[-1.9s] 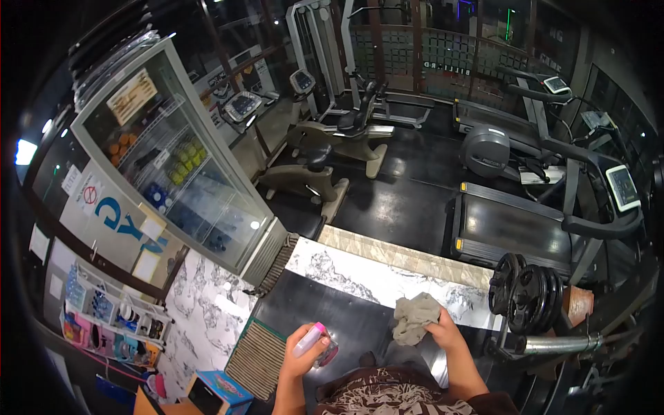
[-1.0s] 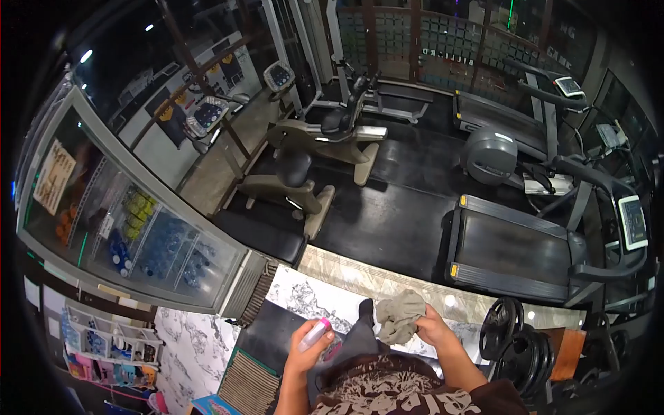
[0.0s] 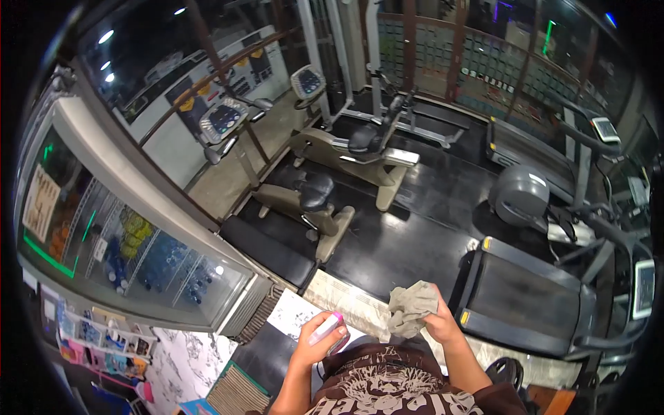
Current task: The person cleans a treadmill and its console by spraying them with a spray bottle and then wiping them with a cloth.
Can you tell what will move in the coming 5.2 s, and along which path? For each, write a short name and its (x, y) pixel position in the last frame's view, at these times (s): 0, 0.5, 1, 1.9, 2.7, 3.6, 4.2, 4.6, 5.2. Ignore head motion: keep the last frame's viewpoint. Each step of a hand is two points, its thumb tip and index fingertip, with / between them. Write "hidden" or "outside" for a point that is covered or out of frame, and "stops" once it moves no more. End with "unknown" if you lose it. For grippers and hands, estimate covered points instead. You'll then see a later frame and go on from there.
clear spray bottle with pink nozzle: (328, 329) (374, 301) (434, 250) (485, 274) (499, 298) (475, 317) stops
grey-beige cleaning cloth: (412, 308) (430, 278) (473, 273) (545, 297) (528, 315) (503, 320) (493, 316) (484, 312) (495, 318)
left hand: (344, 329)/(342, 323) (384, 298)/(380, 296) (446, 255)/(443, 253) (492, 278)/(489, 276) (505, 303)/(502, 299) (477, 318)/(477, 314) stops
right hand: (417, 314)/(417, 285) (437, 283)/(431, 268) (476, 277)/(476, 266) (560, 299)/(552, 284) (532, 310)/(527, 313) (500, 325)/(505, 319) (493, 322)/(495, 314) (480, 317)/(485, 311) (491, 323)/(496, 318)

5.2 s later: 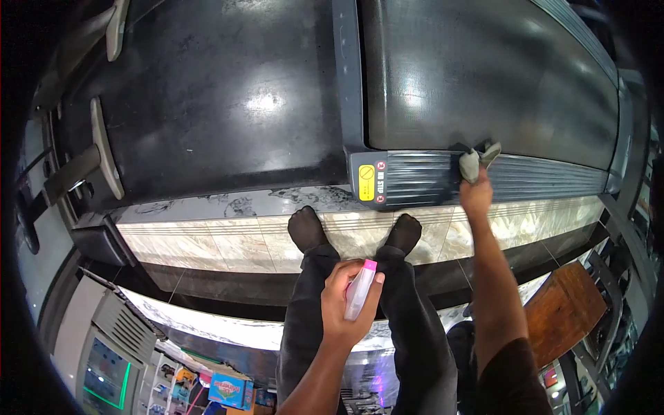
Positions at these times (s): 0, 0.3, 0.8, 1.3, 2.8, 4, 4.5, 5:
clear spray bottle with pink nozzle: (359, 288) (362, 284) (368, 282) (368, 278) (381, 266) (393, 264) (400, 261) (389, 264)
grey-beige cleaning cloth: (477, 162) (408, 164) (462, 180) (471, 163) (423, 192) (511, 170) (456, 179) (531, 184)
left hand: (380, 277)/(368, 268) (383, 272)/(371, 264) (386, 270)/(376, 262) (388, 267)/(378, 259) (400, 258)/(389, 250) (412, 255)/(401, 247) (418, 253)/(408, 246) (408, 254)/(397, 246)
right hand: (466, 180)/(477, 159) (395, 200)/(395, 164) (441, 193)/(459, 174) (484, 185)/(479, 167) (446, 204)/(433, 184) (505, 192)/(516, 174) (446, 206)/(463, 180) (525, 185)/(530, 185)

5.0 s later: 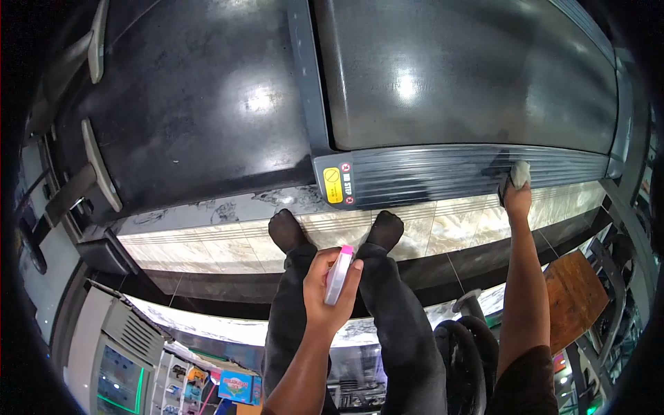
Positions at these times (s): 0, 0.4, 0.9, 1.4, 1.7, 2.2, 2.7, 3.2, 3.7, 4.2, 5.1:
clear spray bottle with pink nozzle: (338, 274) (317, 272) (283, 272) (287, 257) (329, 265) (361, 257) (351, 256) (344, 258) (327, 258) (279, 264) (190, 238)
grey-beige cleaning cloth: (518, 175) (359, 207) (434, 170) (410, 207) (517, 161) (423, 199) (515, 163) (528, 160) (418, 186) (392, 156) (393, 156)
left hand: (359, 264)/(347, 256) (338, 260)/(327, 252) (301, 259)/(290, 253) (308, 250)/(298, 244) (351, 253)/(340, 246) (378, 248)/(370, 241) (368, 247)/(360, 239) (362, 247)/(351, 241) (348, 245)/(338, 238) (297, 250)/(287, 244) (219, 221)/(201, 206)
right hand: (510, 177)/(517, 176) (370, 235)/(369, 204) (412, 185)/(427, 178) (410, 227)/(417, 203) (512, 178)/(523, 163) (426, 231)/(426, 202) (504, 174)/(516, 169) (523, 174)/(530, 169) (407, 203)/(415, 187) (377, 179)/(410, 154) (379, 180)/(414, 152)

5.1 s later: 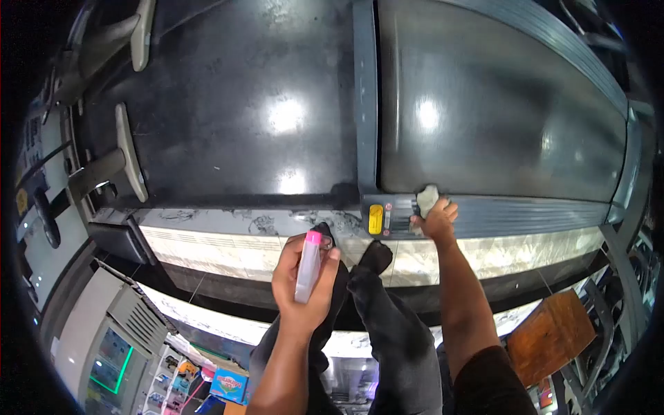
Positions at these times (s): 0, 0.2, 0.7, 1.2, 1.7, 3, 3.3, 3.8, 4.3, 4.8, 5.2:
clear spray bottle with pink nozzle: (309, 265) (286, 242) (315, 143) (269, 127) (254, 121) (257, 139) (255, 144) (262, 143) (269, 143) (270, 139) (265, 136)
grey-beige cleaning cloth: (426, 201) (427, 201) (425, 201) outside (342, 16) (353, 118) (329, 94) (354, 155) (353, 126) (341, 100) (327, 111)
left hand: (336, 255)/(322, 243) (314, 230)/(301, 217) (332, 133)/(325, 131) (282, 116)/(277, 116) (265, 108)/(261, 109) (265, 126)/(260, 126) (262, 131)/(257, 131) (269, 129)/(263, 129) (277, 131)/(270, 130) (279, 128)/(271, 127) (273, 123)/(268, 123)
right hand: (413, 220)/(443, 200) (412, 220)/(444, 201) (414, 216)/(441, 199) (354, 15)/outside (350, 20)/(349, 8) (359, 124)/(362, 117) (343, 93)/(345, 88) (361, 164)/(362, 153) (359, 136)/(361, 124) (351, 107)/(352, 97) (340, 117)/(341, 107)

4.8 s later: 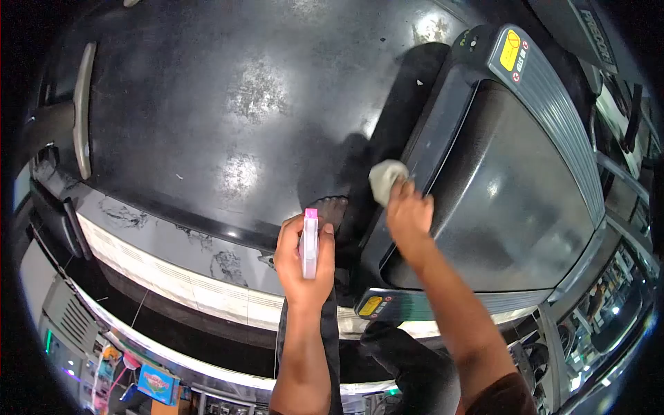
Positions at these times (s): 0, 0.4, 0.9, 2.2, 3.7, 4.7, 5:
clear spray bottle with pink nozzle: (310, 243) (306, 241) (299, 239) (321, 248) (457, 263) (574, 227) (584, 141)
grey-beige cleaning cloth: (387, 181) (368, 191) (360, 241) (385, 249) (497, 149) stops
left hand: (326, 231)/(313, 223) (323, 224)/(313, 218) (315, 221)/(304, 215) (338, 233)/(328, 227) (466, 257)/(467, 238) (566, 220)/(574, 201) (583, 144)/(580, 128)
right hand: (398, 197)/(400, 182) (385, 209)/(386, 193) (373, 250)/(374, 240) (404, 271)/(405, 248) (494, 170)/(510, 151) (503, 172)/(504, 156) (503, 168)/(503, 153)

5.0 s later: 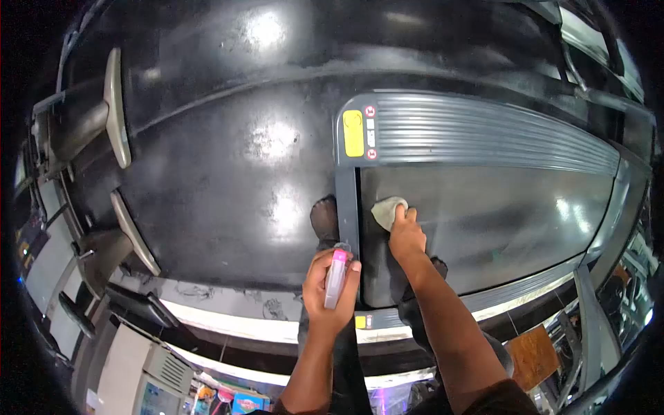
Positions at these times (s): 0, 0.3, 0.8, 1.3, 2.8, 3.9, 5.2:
clear spray bottle with pink nozzle: (335, 277) (339, 257) (326, 231) (386, 227) (404, 193) (393, 181) (399, 181)
grey-beige cleaning cloth: (388, 212) (389, 211) (438, 143) (437, 121) (460, 144) (442, 105) (504, 114)
left hand: (356, 266)/(347, 257) (359, 249)/(347, 239) (350, 222)/(343, 216) (409, 219)/(399, 209) (416, 177)/(409, 177) (406, 174)/(402, 169) (409, 175)/(405, 170)
right hand: (399, 227)/(400, 210) (399, 227)/(401, 210) (449, 169)/(455, 136) (424, 146)/(429, 125) (471, 162)/(448, 147) (448, 128)/(433, 101) (508, 132)/(503, 102)

